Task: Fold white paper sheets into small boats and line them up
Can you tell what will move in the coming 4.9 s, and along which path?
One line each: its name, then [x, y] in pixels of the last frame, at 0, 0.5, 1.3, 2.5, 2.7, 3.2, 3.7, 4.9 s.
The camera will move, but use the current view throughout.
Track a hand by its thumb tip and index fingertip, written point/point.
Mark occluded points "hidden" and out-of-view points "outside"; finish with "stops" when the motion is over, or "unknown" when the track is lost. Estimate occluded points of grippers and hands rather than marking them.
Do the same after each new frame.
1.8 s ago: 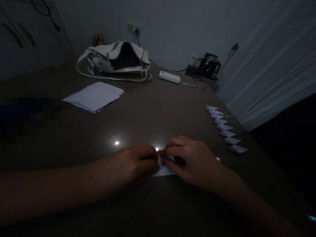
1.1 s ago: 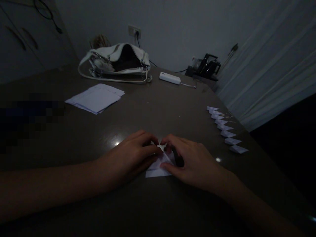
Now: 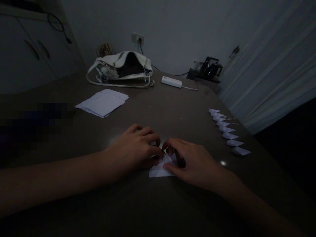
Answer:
left hand: [157, 160]/[163, 157] [151, 167]/[163, 153] [157, 162]/[163, 157] [159, 172]/[162, 173] [158, 172]/[161, 172] [159, 173]/[161, 174] [159, 172]/[159, 174] [160, 174]/[163, 176]
right hand: [166, 166]/[165, 152] [167, 166]/[166, 152] [166, 166]/[164, 151] [169, 158]/[167, 158] [168, 160]/[166, 158] [172, 166]/[166, 165] [169, 163]/[166, 159] [165, 155]/[165, 154]

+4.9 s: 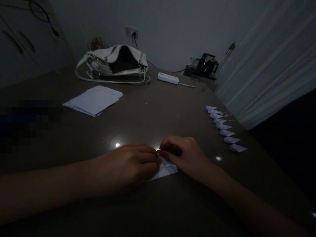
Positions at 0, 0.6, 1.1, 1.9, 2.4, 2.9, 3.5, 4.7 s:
right hand: [163, 154]/[162, 153] [162, 153]/[164, 154] [168, 159]/[171, 155] [163, 164]/[161, 161] [162, 166]/[163, 157] [166, 166]/[164, 166] [166, 165]/[165, 167] [171, 168]/[167, 174]

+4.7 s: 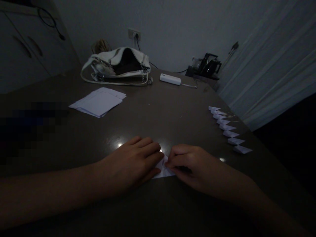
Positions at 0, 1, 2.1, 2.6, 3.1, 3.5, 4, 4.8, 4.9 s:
left hand: [158, 169]/[162, 162] [157, 167]/[160, 158] [154, 158]/[153, 155] [157, 167]/[161, 168] [158, 168]/[160, 170] [158, 168]/[159, 170] [159, 167]/[160, 169] [160, 166]/[161, 166] [160, 166]/[161, 166]
right hand: [174, 169]/[170, 175] [169, 163]/[166, 165] [166, 166]/[167, 162] [166, 165]/[164, 162] [169, 166]/[164, 166] [168, 166]/[164, 166] [171, 168]/[167, 171] [176, 173]/[169, 176] [176, 174]/[169, 176]

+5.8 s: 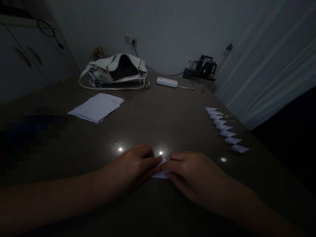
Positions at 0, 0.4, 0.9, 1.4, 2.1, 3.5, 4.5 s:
folded white paper: [162, 168] [162, 168] [161, 168] [162, 170] [163, 168] [163, 154] [161, 156]
left hand: [158, 167]/[159, 168] [157, 178]/[160, 171] [157, 171]/[158, 172] [156, 163]/[158, 164] [151, 171]/[149, 176] [158, 164]/[158, 157] [155, 158]/[159, 153]
right hand: [171, 172]/[163, 174] [166, 178]/[166, 171] [166, 171]/[166, 174] [168, 167]/[166, 164] [183, 170]/[178, 176] [161, 157]/[158, 148] [162, 155]/[167, 154]

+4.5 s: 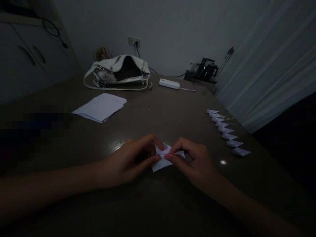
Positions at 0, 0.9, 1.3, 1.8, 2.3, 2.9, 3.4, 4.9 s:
folded white paper: [165, 157] [166, 159] [166, 154] [165, 154] [164, 154] [165, 153] [167, 148] [163, 158]
left hand: [159, 159]/[163, 154] [161, 166]/[171, 147] [161, 163]/[167, 153] [160, 158]/[166, 165] [161, 153]/[159, 171] [160, 152]/[153, 171] [160, 150]/[148, 169] [163, 161]/[168, 156]
right hand: [166, 156]/[171, 155] [166, 151]/[166, 140] [163, 159]/[162, 151] [166, 152]/[165, 154] [170, 147]/[170, 154] [172, 142]/[167, 147] [172, 142]/[173, 150] [164, 159]/[162, 141]

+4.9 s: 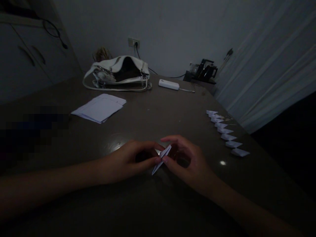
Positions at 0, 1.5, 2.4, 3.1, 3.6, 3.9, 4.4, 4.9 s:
folded white paper: [162, 159] [164, 173] [159, 151] [160, 151] [158, 156] [159, 158] [159, 152] [161, 132]
left hand: [161, 162]/[167, 157] [159, 179]/[166, 168] [159, 152]/[157, 157] [160, 157]/[159, 161] [157, 161]/[163, 154] [157, 155]/[159, 153] [155, 150]/[157, 147] [161, 131]/[160, 130]
right hand: [163, 160]/[161, 142] [162, 169]/[159, 146] [166, 156]/[164, 144] [162, 157]/[161, 155] [161, 158]/[161, 160] [160, 153]/[161, 156] [158, 148]/[161, 149] [161, 125]/[162, 127]

